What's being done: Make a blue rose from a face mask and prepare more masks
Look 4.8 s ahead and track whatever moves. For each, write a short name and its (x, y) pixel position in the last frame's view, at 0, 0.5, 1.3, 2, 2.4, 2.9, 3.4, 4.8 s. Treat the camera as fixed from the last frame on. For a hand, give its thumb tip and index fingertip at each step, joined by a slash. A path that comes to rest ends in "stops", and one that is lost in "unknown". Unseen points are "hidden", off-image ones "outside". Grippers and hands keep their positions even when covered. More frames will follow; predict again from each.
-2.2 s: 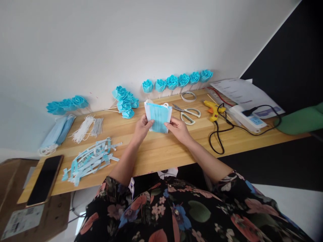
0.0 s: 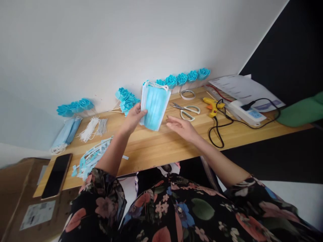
stack of blue face masks: (154, 106) (158, 110) (159, 117) (161, 117) (159, 117) (159, 118) (165, 129) (157, 115)
left hand: (149, 110)/(148, 107) (154, 115)/(153, 110) (156, 120)/(154, 117) (155, 120)/(155, 118) (154, 120)/(155, 119) (154, 119)/(155, 119) (158, 127)/(156, 131) (154, 121)/(154, 118)
right hand: (166, 124)/(165, 118) (161, 115)/(164, 118) (161, 121)/(165, 125) (161, 121)/(162, 125) (160, 122)/(162, 126) (160, 123)/(163, 127) (171, 106)/(164, 103) (160, 122)/(165, 126)

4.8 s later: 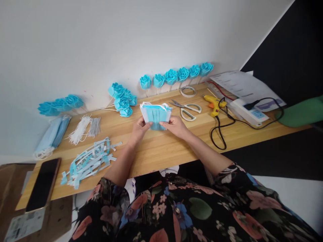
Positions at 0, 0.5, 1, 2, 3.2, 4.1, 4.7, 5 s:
stack of blue face masks: (156, 116) (161, 116) (154, 116) (181, 126) (160, 115) (160, 114) (158, 114) (165, 127)
left hand: (154, 122)/(153, 118) (157, 125)/(156, 121) (156, 123)/(156, 121) (154, 124)/(158, 117) (155, 124)/(153, 123) (155, 125)/(153, 125) (134, 112)/(138, 107) (141, 116)/(147, 111)
right hand: (160, 123)/(165, 127) (161, 125)/(164, 128) (164, 122)/(169, 125) (187, 122)/(194, 121) (160, 123)/(161, 124) (160, 123)/(160, 124) (168, 120)/(174, 121) (174, 123)/(181, 123)

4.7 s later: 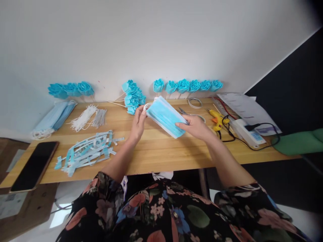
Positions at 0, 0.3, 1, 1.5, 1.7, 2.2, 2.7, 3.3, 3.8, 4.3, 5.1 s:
stack of blue face masks: (167, 117) (171, 130) (181, 124) (180, 123) (179, 122) (166, 121) (167, 120) (168, 120) (168, 120) (168, 119) (173, 119)
white-handled scissors: (190, 116) (190, 116) (190, 116) (190, 116) (190, 116) (192, 118) (195, 116) (169, 136) (169, 136) (167, 134) (167, 132)
left hand: (146, 111)/(148, 107) (152, 116)/(157, 112) (159, 122)/(157, 124) (157, 124)/(156, 129) (156, 123)/(155, 128) (151, 123)/(150, 127) (151, 123)/(150, 126) (153, 121)/(148, 126) (154, 120)/(148, 126) (158, 122)/(153, 125) (157, 120)/(155, 118)
right hand: (176, 124)/(180, 127) (181, 129)/(188, 130) (190, 122)/(195, 124) (189, 120)/(192, 122) (184, 119)/(188, 120) (190, 119)/(193, 118) (189, 117)/(183, 114) (163, 135)/(161, 138) (162, 134)/(161, 139) (160, 134)/(158, 136) (161, 130)/(155, 131)

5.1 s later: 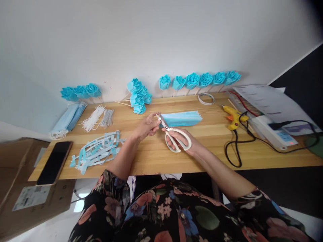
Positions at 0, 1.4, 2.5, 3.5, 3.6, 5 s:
stack of blue face masks: (181, 119) (188, 128) (185, 125) (170, 115) (166, 115) (188, 127)
white-handled scissors: (173, 135) (176, 133) (175, 134) (197, 109) (200, 117) hidden
left hand: (163, 120)/(162, 117) (167, 123)/(163, 130) (165, 123)/(162, 130) (157, 114)/(151, 123) (156, 113)/(150, 123) (164, 119)/(165, 118)
right hand: (168, 131)/(162, 131) (171, 127)/(165, 130) (170, 128)/(162, 130) (193, 114)/(196, 105) (200, 117)/(201, 111) (178, 117)/(181, 117)

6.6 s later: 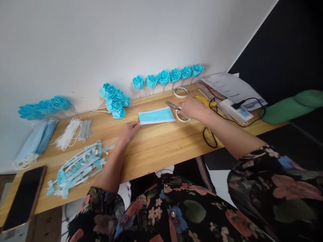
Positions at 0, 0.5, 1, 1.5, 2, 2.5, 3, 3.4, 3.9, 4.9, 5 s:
stack of blue face masks: (156, 116) (156, 117) (151, 118) (154, 116) (153, 117) (149, 118) (146, 119) (151, 121) (156, 120) (152, 116) (153, 116)
white-handled scissors: (179, 111) (182, 98) (161, 116) (164, 124) (163, 144) (160, 143) (160, 140) (161, 142) (159, 135) (171, 109) (177, 103)
left hand: (140, 125)/(141, 128) (141, 125)/(141, 129) (140, 126)/(141, 131) (140, 127)/(140, 131) (148, 124)/(148, 129) (150, 128)/(148, 128) (150, 124)/(144, 123) (150, 125)/(156, 124) (154, 125)/(152, 135) (145, 122)/(143, 130) (145, 122)/(143, 130)
right hand: (178, 110)/(181, 108) (178, 104)/(176, 98) (155, 118)/(156, 115) (162, 125)/(160, 125) (159, 143)/(159, 147) (155, 143)/(156, 144) (161, 140)/(156, 140) (163, 140)/(157, 141) (160, 131)/(155, 137) (168, 116)/(169, 107) (178, 110)/(178, 101)

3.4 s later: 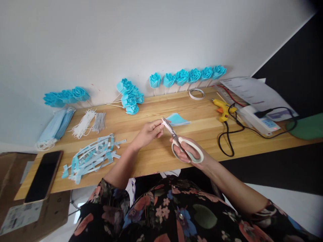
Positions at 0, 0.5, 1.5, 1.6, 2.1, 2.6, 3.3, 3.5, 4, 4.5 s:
stack of blue face masks: (175, 120) (178, 120) (172, 115) (172, 116) (170, 115) (169, 117) stops
white-handled scissors: (181, 144) (179, 136) (194, 110) (197, 104) (202, 112) stops
bunch of white mask ear loops: hidden hidden (157, 121) (158, 122) (159, 122) (160, 123) (167, 122) (167, 125) (164, 126) (162, 120)
left hand: (167, 125)/(171, 124) (169, 125)/(166, 134) (158, 121)/(155, 129) (158, 121)/(155, 128) (159, 120)/(158, 123) (165, 124)/(159, 108) (166, 125)/(170, 122) (167, 124)/(170, 130) (168, 124)/(167, 131) (166, 122)/(164, 127)
right hand: (180, 142)/(171, 142) (177, 132)/(169, 137) (185, 117)/(186, 108) (195, 112)/(195, 103) (171, 124)/(165, 119) (161, 122)/(156, 120) (170, 109)/(173, 115) (168, 114)/(171, 120) (162, 114)/(167, 120) (170, 118)/(162, 122)

